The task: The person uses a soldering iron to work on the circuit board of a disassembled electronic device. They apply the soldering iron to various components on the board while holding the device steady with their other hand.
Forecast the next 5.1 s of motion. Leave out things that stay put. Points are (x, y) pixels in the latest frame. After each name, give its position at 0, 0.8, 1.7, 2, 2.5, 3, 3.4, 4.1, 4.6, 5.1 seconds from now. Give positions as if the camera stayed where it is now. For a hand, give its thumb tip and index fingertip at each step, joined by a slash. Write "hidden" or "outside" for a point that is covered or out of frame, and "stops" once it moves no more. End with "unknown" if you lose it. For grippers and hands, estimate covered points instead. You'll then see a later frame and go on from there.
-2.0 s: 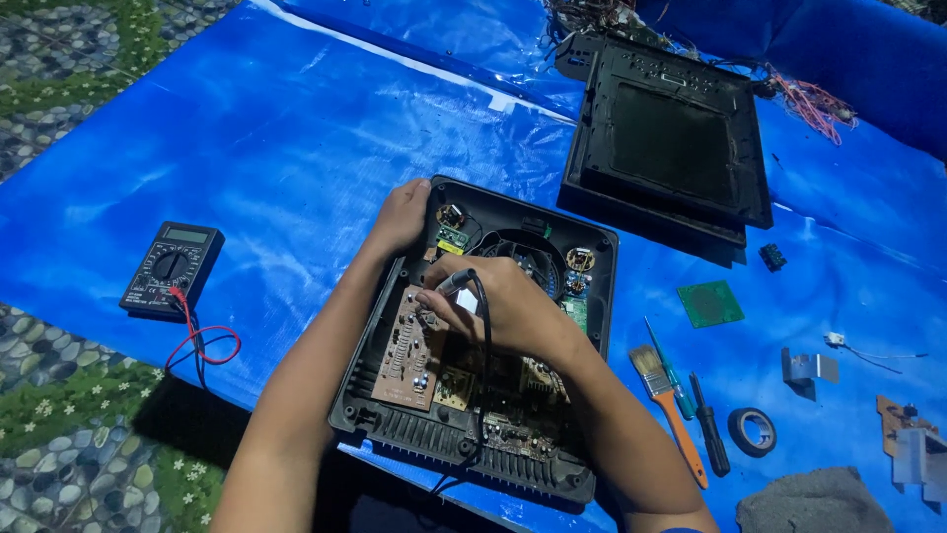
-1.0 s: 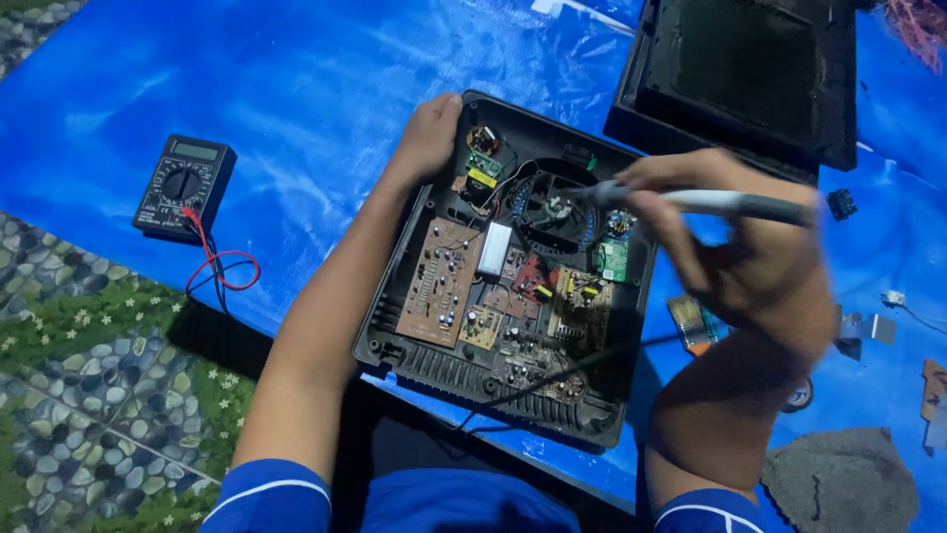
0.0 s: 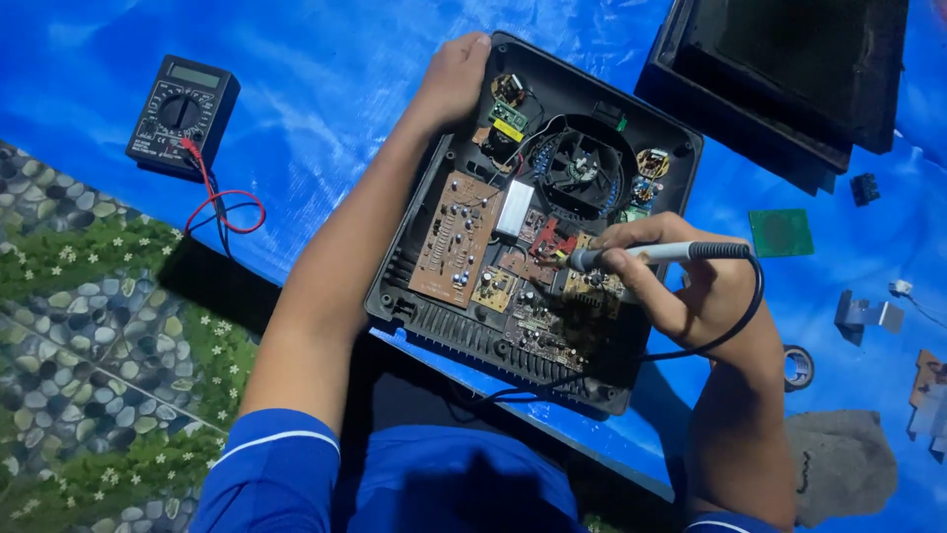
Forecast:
grey corded soldering iron: (633, 255) (596, 283) (594, 281) (594, 280) (592, 284) (590, 285) (576, 286) (578, 274) stops
left hand: (483, 40)/(487, 64) (484, 55)/(488, 52) (487, 57)/(478, 84) (488, 55)/(476, 90) (488, 60)/(475, 91) (486, 72)/(478, 92) (471, 65)/(463, 81) (476, 247)/(472, 248) (482, 283)/(470, 292) (482, 281)/(475, 293)
right hand: (617, 261)/(611, 248) (578, 294)/(576, 286) (574, 293)/(571, 284) (575, 291)/(571, 278) (575, 295)/(573, 284) (571, 295)/(570, 285) (555, 296)/(556, 285) (556, 283)/(560, 276) (553, 282)/(557, 270) (551, 282)/(553, 274)

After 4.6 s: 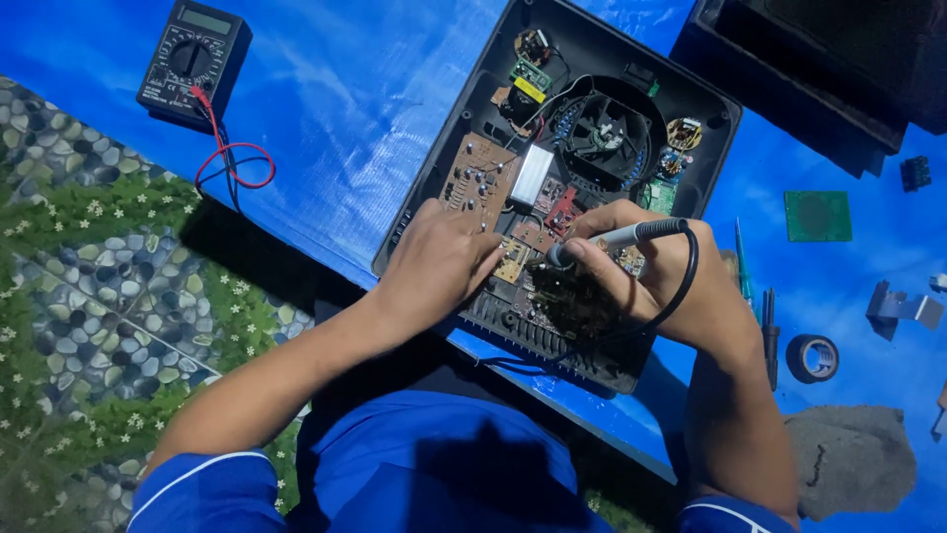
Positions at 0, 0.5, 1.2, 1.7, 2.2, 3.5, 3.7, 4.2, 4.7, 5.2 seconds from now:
left hand: (500, 247)/(487, 256) (499, 245)/(492, 258) (499, 249)/(499, 250) (514, 226)/(507, 186) (441, 247)/(448, 251) (422, 277)/(442, 248) (372, 244)/(412, 208) (356, 76)/(370, 87) (384, 86)/(374, 74) (375, 79)/(373, 70)

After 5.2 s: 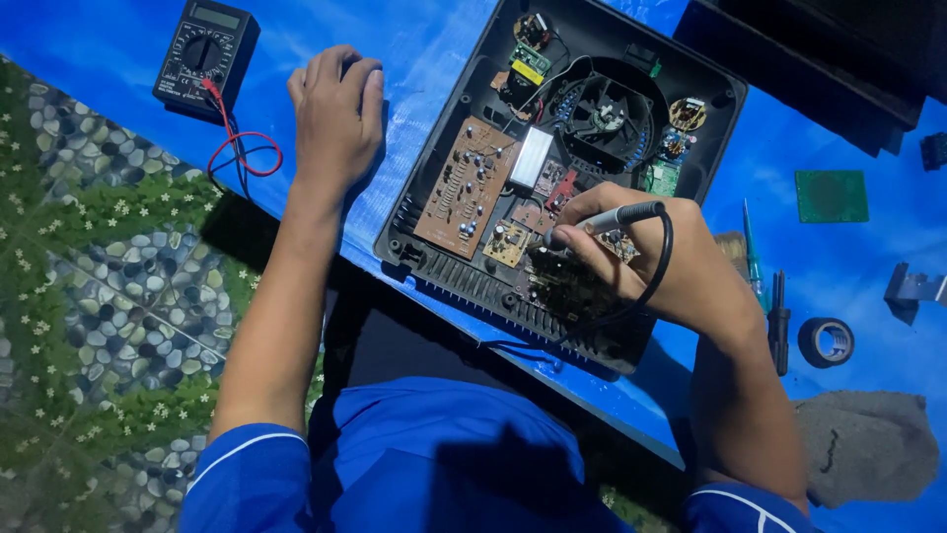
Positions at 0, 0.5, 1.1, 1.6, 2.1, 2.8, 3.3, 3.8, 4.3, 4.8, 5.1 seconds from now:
grey corded soldering iron: (587, 227) (587, 227) (586, 232) (586, 235) (588, 237) (709, 230) (812, 203) (910, 177) (767, 148) (744, 149) (736, 151)
right hand: (565, 238)/(568, 221) (568, 239)/(570, 222) (565, 245)/(571, 226) (565, 246)/(567, 230) (567, 247)/(571, 233) (656, 218)/(681, 207) (870, 326)/(869, 322) (944, 201)/(907, 151) (729, 146)/(731, 138) (707, 148)/(714, 147) (701, 149)/(709, 149)

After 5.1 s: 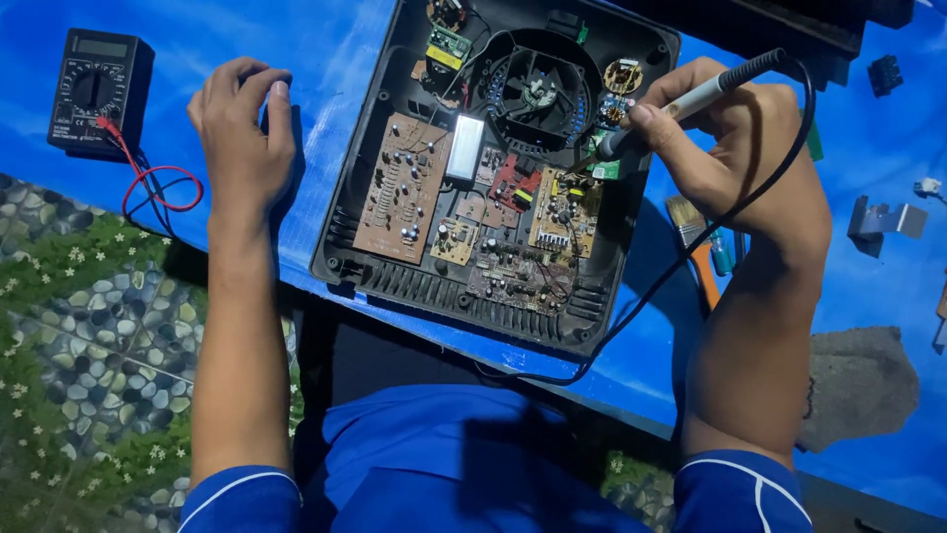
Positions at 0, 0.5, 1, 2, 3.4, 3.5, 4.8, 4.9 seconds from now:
grey corded soldering iron: (673, 111) (671, 118) (671, 116) (682, 87) (679, 83) (679, 89) stops
left hand: (281, 88)/(287, 78) (283, 91)/(291, 82) (283, 92)/(291, 84) (287, 82)/(288, 64) (275, 74)/(277, 59) (275, 74)/(277, 60) (270, 58)/(282, 52) (270, 57)/(283, 51)
right hand: (636, 113)/(646, 112) (634, 119)/(643, 117) (635, 119)/(643, 116) (650, 100)/(657, 87) (652, 104)/(670, 46) (657, 105)/(670, 52) (678, 79)/(676, 60) (677, 81)/(675, 62)

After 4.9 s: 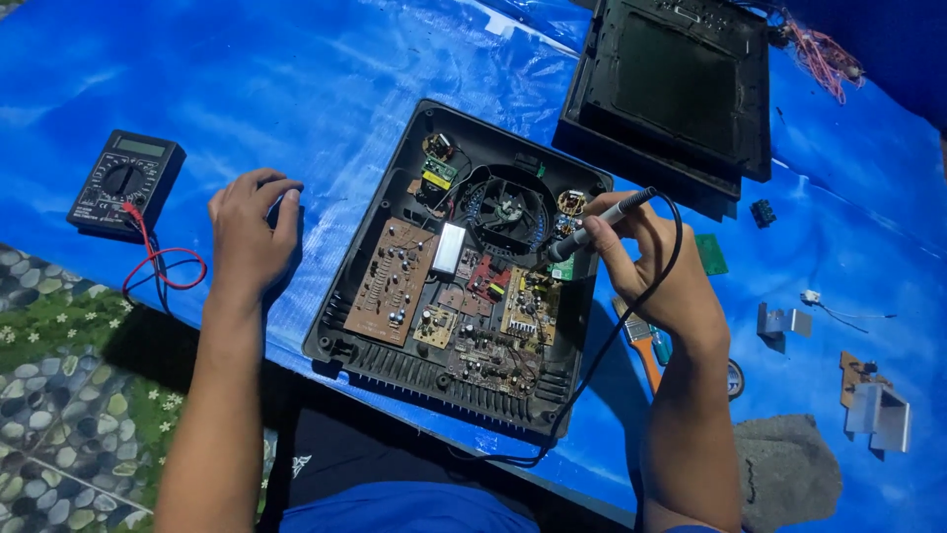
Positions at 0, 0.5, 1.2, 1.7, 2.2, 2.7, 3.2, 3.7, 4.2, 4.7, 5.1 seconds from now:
left hand: (293, 189)/(301, 187) (293, 190)/(300, 189) (293, 192)/(300, 188) (291, 192)/(300, 189) (290, 192)/(300, 189) (291, 194)/(300, 191) (291, 196)/(301, 192) (290, 195)/(300, 192) (287, 194)/(299, 193) (370, 230)/(365, 198) (358, 225)/(368, 207)

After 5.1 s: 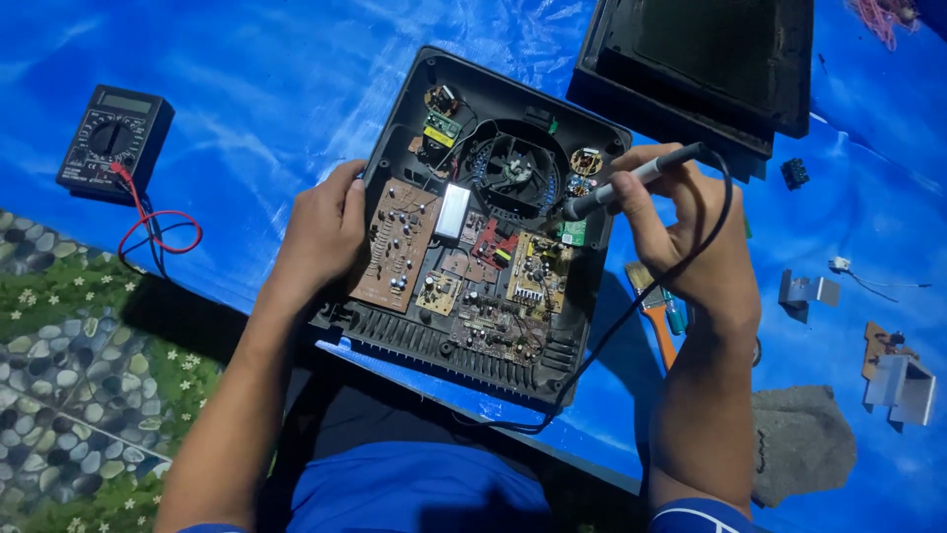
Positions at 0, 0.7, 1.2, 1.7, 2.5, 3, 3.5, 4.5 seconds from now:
grey corded soldering iron: (621, 184) (625, 172) stops
right hand: (618, 174)/(612, 166) (619, 158)/(619, 156) (619, 157)/(620, 154) stops

